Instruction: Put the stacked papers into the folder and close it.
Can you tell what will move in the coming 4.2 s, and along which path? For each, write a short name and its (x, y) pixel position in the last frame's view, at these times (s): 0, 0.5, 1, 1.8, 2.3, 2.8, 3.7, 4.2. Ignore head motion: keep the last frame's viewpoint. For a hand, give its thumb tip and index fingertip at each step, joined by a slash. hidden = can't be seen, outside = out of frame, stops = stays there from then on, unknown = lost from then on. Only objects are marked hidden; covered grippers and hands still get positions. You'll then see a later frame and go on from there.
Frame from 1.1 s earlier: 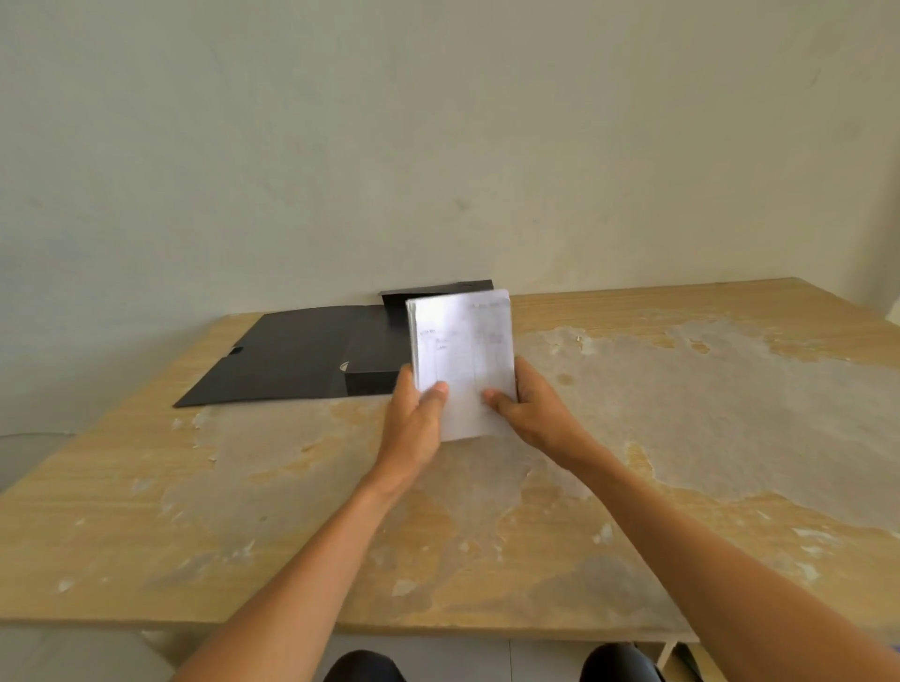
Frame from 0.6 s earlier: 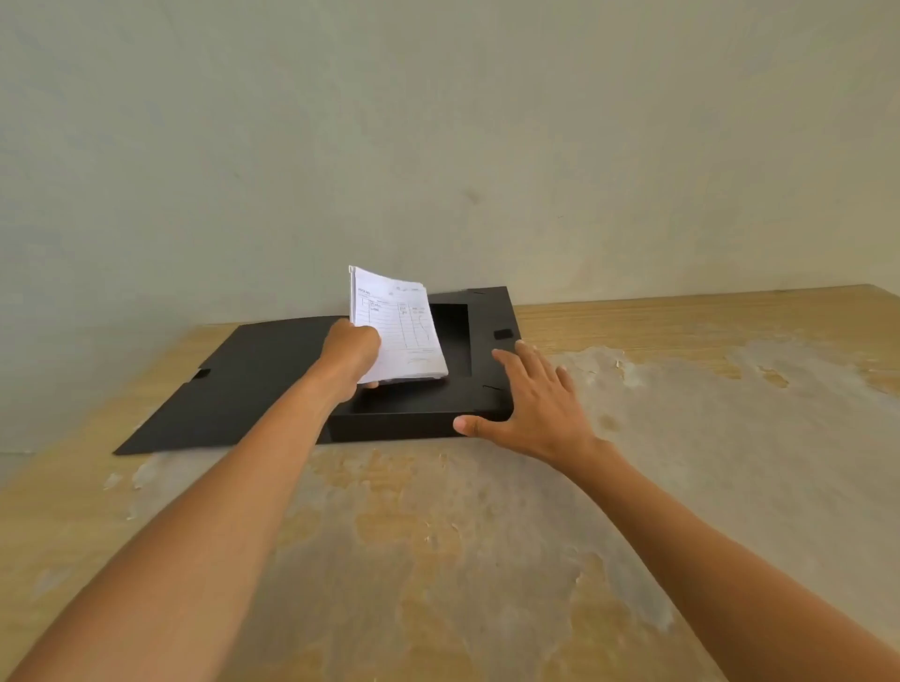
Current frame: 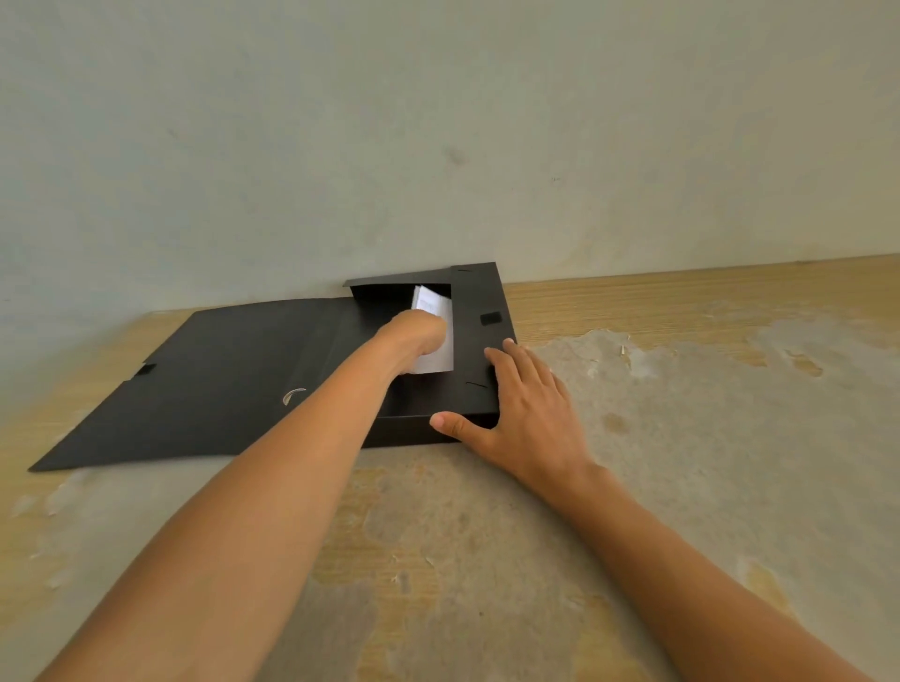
black box folder: (411, 382) (411, 382) (411, 382) (242, 413) (208, 402) (338, 384) (417, 344) (402, 342)
left hand: (428, 338)/(419, 327) (435, 342)/(414, 321) (327, 331)/(311, 318) (114, 430)/(52, 437) (48, 305)/(17, 285) (399, 258)/(406, 226) (511, 320)/(507, 307) (507, 314)/(499, 293)
right hand: (434, 413)/(489, 341) (432, 416)/(488, 344) (431, 425)/(478, 352) (435, 432)/(481, 369) (434, 432)/(482, 359) (455, 423)/(522, 328) (492, 417)/(500, 370) (490, 423)/(503, 359)

